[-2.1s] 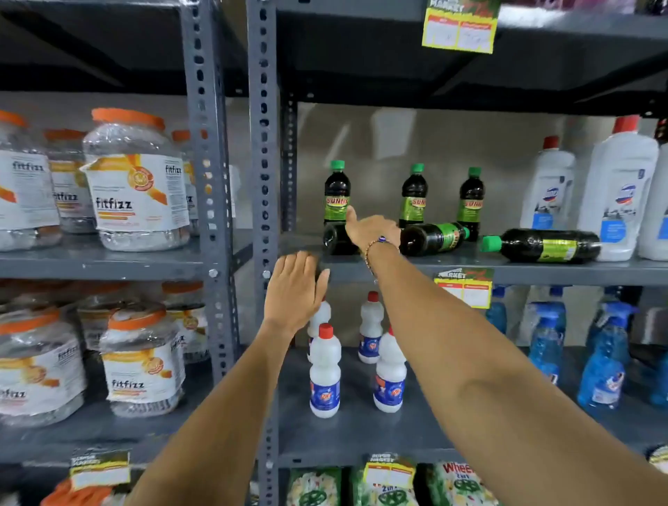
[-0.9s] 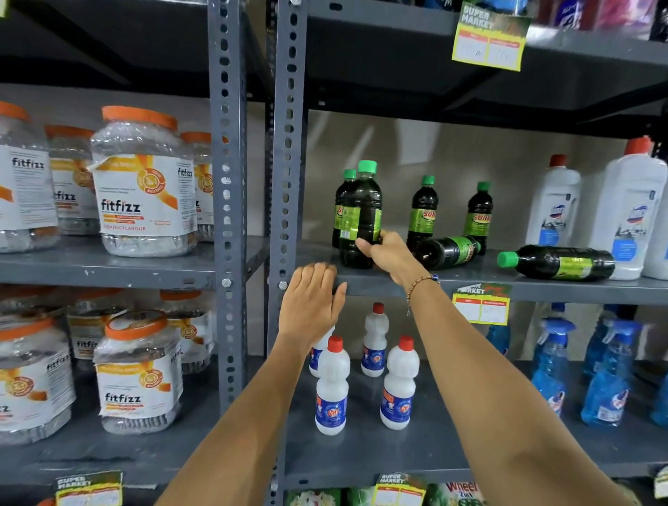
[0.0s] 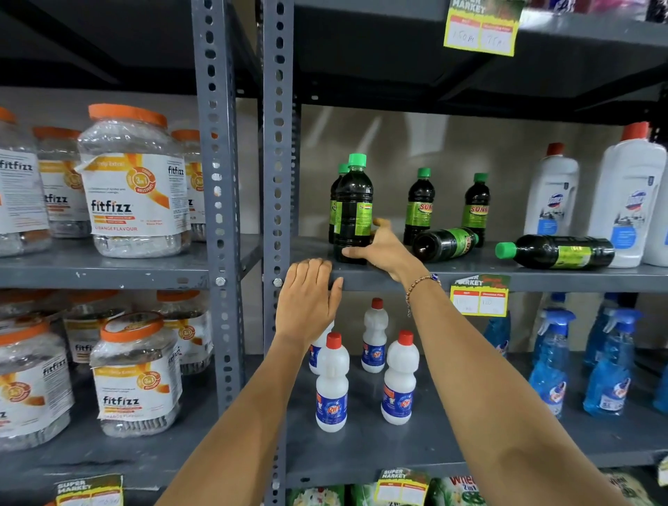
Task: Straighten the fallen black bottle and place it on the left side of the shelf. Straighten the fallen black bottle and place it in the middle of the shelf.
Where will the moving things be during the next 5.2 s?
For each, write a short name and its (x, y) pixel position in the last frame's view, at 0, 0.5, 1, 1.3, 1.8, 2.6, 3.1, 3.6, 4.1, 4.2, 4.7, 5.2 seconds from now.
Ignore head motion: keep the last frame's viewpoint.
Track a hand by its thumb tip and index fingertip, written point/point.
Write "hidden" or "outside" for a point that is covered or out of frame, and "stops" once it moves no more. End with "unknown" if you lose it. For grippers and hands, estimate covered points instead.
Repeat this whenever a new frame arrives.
black bottle with green cap: (445, 244) (445, 244) (445, 244) (445, 244) (445, 244) (445, 244) (445, 244) (445, 244) (445, 244) (445, 244) (455, 247) (470, 245)
left hand: (337, 276)/(324, 268) (336, 277)/(323, 268) (336, 278)/(323, 269) (337, 278)/(324, 269) (338, 276)/(324, 269) (343, 251)/(326, 242) (347, 246)/(343, 237) (351, 250)/(335, 233) (366, 240)/(359, 242) (394, 249)/(388, 253) (424, 272)/(405, 276) (426, 266)/(407, 271)
right hand: (344, 254)/(371, 225) (340, 261)/(346, 243) (330, 257)/(348, 239) (330, 255)/(350, 238) (328, 254)/(363, 237) (360, 250)/(366, 238) (362, 248)/(362, 237) (367, 251)/(367, 238) (423, 216)/(418, 240) (441, 207)/(447, 237) (425, 222)/(442, 239) (435, 226)/(446, 228)

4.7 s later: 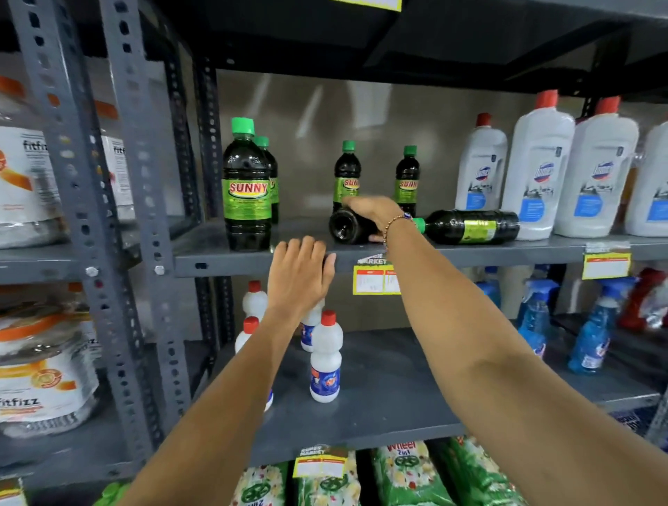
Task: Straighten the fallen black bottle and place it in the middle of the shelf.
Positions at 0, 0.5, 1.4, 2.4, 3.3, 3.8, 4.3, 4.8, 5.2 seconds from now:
black bottle with green cap: (357, 225) (376, 224) (376, 191) stops
left hand: (326, 253)/(311, 258) (326, 246)/(313, 252) (323, 248)/(311, 250) (324, 251)/(314, 251) (328, 246)/(317, 252) (364, 231)/(356, 227) (366, 235)/(351, 222) (370, 238)/(353, 224) (363, 236)/(349, 225)
right hand: (333, 200)/(358, 216) (343, 204)/(359, 206) (353, 221)/(368, 205) (352, 227)/(378, 207) (351, 231)/(374, 214) (376, 221)/(376, 220) (378, 226)/(374, 218) (384, 229)/(382, 217) (389, 230)/(386, 217)

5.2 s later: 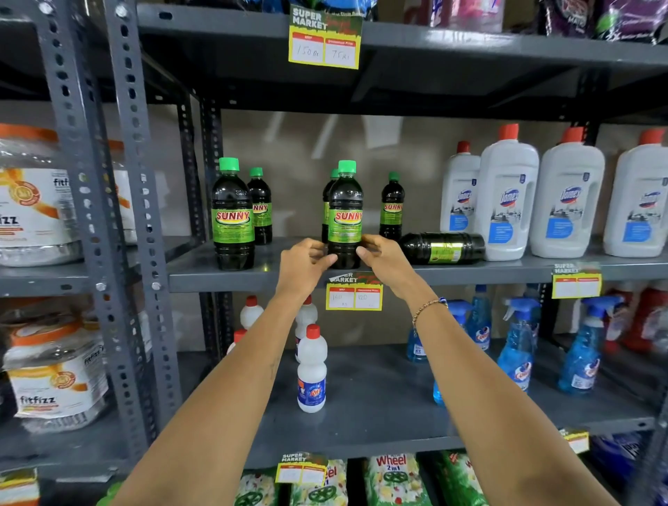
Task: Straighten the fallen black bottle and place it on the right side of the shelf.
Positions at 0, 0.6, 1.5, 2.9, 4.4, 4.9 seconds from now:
black bottle with green cap: (440, 248) (438, 250) (428, 216) (421, 216) stops
left hand: (334, 257)/(323, 247) (413, 266)/(406, 266) (411, 270)/(395, 268) (405, 273)/(387, 269) (407, 273)/(389, 270) (424, 254)/(412, 246)
right hand: (359, 251)/(359, 239) (438, 249)/(438, 228) (420, 223)/(427, 226) (408, 248)/(416, 234) (412, 251)/(411, 236) (429, 244)/(424, 230)

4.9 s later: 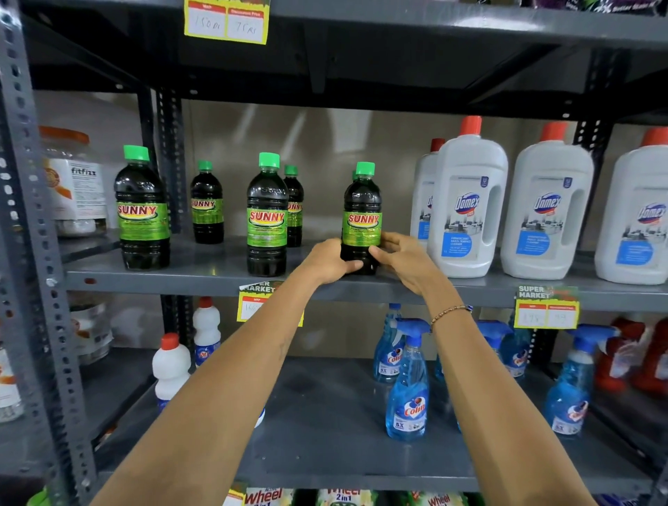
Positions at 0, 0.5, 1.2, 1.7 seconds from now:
left hand: (362, 264)/(353, 254) (361, 272)/(344, 253) (356, 275)/(339, 254) (250, 240)/(223, 225)
right hand: (370, 253)/(370, 236) (373, 256)/(373, 240) (381, 253)/(385, 242) (285, 250)/(293, 236)

